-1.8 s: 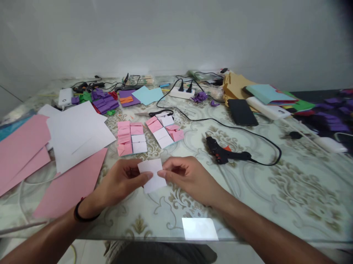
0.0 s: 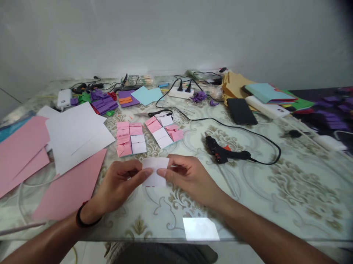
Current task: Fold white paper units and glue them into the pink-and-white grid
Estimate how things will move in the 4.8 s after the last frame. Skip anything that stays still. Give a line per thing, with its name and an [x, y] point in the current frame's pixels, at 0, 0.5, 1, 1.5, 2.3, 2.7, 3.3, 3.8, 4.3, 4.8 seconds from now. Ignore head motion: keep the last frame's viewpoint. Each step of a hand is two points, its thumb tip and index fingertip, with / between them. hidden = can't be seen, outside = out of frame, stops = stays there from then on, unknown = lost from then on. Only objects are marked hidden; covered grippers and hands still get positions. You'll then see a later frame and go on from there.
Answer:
small folded white paper: [155, 172] [153, 174] [154, 179] [152, 173] [150, 173] [153, 178] [151, 172] [156, 172] [153, 173] [135, 161]
left hand: [152, 170]/[140, 185] [153, 169]/[149, 180] [154, 178]/[148, 186] [152, 171]/[153, 175] [152, 171]/[150, 176] [154, 180]/[146, 187] [154, 174]/[153, 176] [153, 173]/[153, 177] [156, 174]/[156, 175] [141, 161]/[142, 161]
right hand: [155, 172]/[167, 179] [151, 174]/[166, 179] [159, 182]/[167, 182] [163, 172]/[167, 176] [159, 174]/[164, 175] [160, 181]/[163, 182] [159, 177]/[161, 177] [160, 176]/[163, 179] [162, 175]/[167, 176] [173, 163]/[180, 168]

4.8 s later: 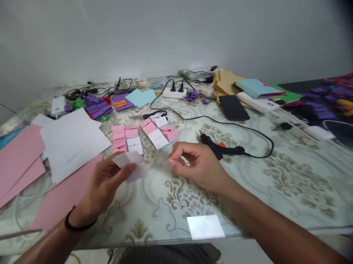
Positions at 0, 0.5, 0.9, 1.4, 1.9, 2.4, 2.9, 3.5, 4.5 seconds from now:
small folded white paper: [131, 164] [147, 173] [151, 178] [153, 173] [153, 168] [149, 168] [151, 171] [151, 174] [151, 178]
left hand: [136, 164]/[137, 164] [150, 173]/[149, 178] [146, 171]/[141, 191] [142, 174]/[144, 173] [143, 179]/[146, 175] [146, 180]/[148, 178] [146, 177]/[145, 183] [147, 175]/[138, 185] [149, 177]/[147, 175]
right hand: [168, 164]/[175, 168] [153, 173]/[163, 183] [153, 173]/[167, 183] [159, 168]/[155, 168] [155, 179]/[150, 173] [153, 176]/[147, 174] [151, 174]/[161, 180] [153, 171]/[167, 179] [151, 174]/[149, 157]

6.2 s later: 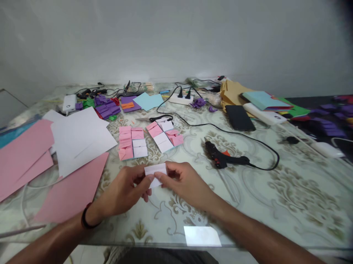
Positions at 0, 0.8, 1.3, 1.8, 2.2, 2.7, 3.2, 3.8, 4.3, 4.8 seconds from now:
small folded white paper: [156, 175] [153, 177] [158, 181] [158, 186] [158, 190] [149, 171] [155, 173] [159, 179] [156, 173] [155, 173]
left hand: [155, 175]/[152, 188] [148, 167]/[149, 185] [149, 172]/[145, 174] [154, 175]/[152, 185] [152, 177]/[151, 187] [141, 163]/[145, 156] [153, 172]/[155, 175] [149, 176]/[157, 174] [152, 170]/[153, 167] [153, 168]/[150, 170]
right hand: [153, 172]/[162, 183] [155, 180]/[154, 175] [159, 170]/[157, 171] [157, 173]/[155, 178] [156, 175]/[154, 181] [164, 175]/[153, 167] [159, 172]/[157, 168] [164, 172]/[159, 173] [159, 171]/[157, 165] [157, 171]/[152, 168]

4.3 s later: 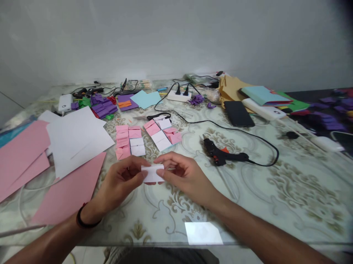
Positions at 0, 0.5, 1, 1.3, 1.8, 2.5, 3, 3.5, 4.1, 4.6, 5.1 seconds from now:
small folded white paper: [153, 173] [152, 173] [154, 173] [156, 170] [151, 170] [143, 166] [134, 173] [129, 170] [132, 159] [133, 163] [133, 162]
black-handled scissors: [153, 117] [153, 117] [153, 117] [153, 117] [153, 117] [154, 118] [162, 104] [166, 149] [161, 173] [160, 174] [159, 175]
left hand: [149, 170]/[150, 167] [150, 167]/[147, 169] [150, 169]/[151, 170] [150, 172]/[152, 169] [144, 167]/[149, 169] [137, 169]/[142, 169] [136, 167]/[124, 174] [135, 168]/[131, 163] [135, 156]/[126, 147] [137, 158]/[128, 148] [137, 157]/[129, 149]
right hand: [156, 171]/[154, 164] [154, 170]/[150, 167] [153, 174]/[150, 168] [156, 174]/[150, 169] [162, 167]/[155, 165] [159, 120]/[158, 117] [165, 109]/[165, 105] [178, 167]/[169, 165] [169, 191]/[170, 191] [171, 194]/[169, 193] [169, 195]/[170, 193]

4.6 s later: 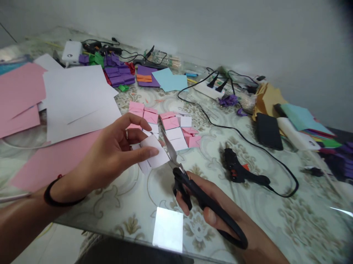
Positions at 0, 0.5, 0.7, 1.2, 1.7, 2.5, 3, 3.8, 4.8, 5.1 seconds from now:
black-handled scissors: [183, 177] [180, 178] [179, 177] [177, 177] [177, 177] [175, 176] [174, 175] [174, 176] [173, 180] [173, 179]
left hand: [159, 149]/[148, 132] [160, 148]/[149, 133] [160, 146]/[149, 133] [159, 148]/[149, 133] [158, 146]/[148, 133] [157, 145]/[148, 132] [155, 143]/[147, 134] [155, 144]/[146, 132] [158, 153]/[149, 137] [157, 151]/[149, 136]
right hand: [207, 217]/[183, 201] [200, 215]/[185, 200] [198, 216]/[184, 201] [196, 216]/[183, 204] [195, 215]/[184, 204] [191, 212]/[184, 202] [186, 210]/[183, 203] [179, 203]/[188, 202] [188, 217]/[186, 202] [188, 217]/[187, 204]

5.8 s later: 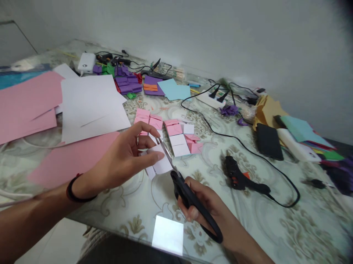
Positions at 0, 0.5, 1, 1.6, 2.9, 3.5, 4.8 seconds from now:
small folded white paper: [158, 161] [158, 160] [165, 153] [170, 160] [180, 171] [171, 172] [179, 165]
black-handled scissors: [177, 179] [189, 171] [204, 117] [211, 120] stops
left hand: [164, 154]/[158, 141] [165, 152]/[156, 138] [164, 153]/[162, 153] [156, 164]/[168, 170] [175, 171]/[163, 174] [178, 177]/[173, 183] [169, 173]/[173, 172]
right hand: [185, 209]/[189, 204] [193, 196]/[197, 199] [205, 120]/[207, 118] [175, 196]/[172, 168] [184, 175]/[195, 189] [170, 181]/[176, 181] [187, 171]/[192, 153]

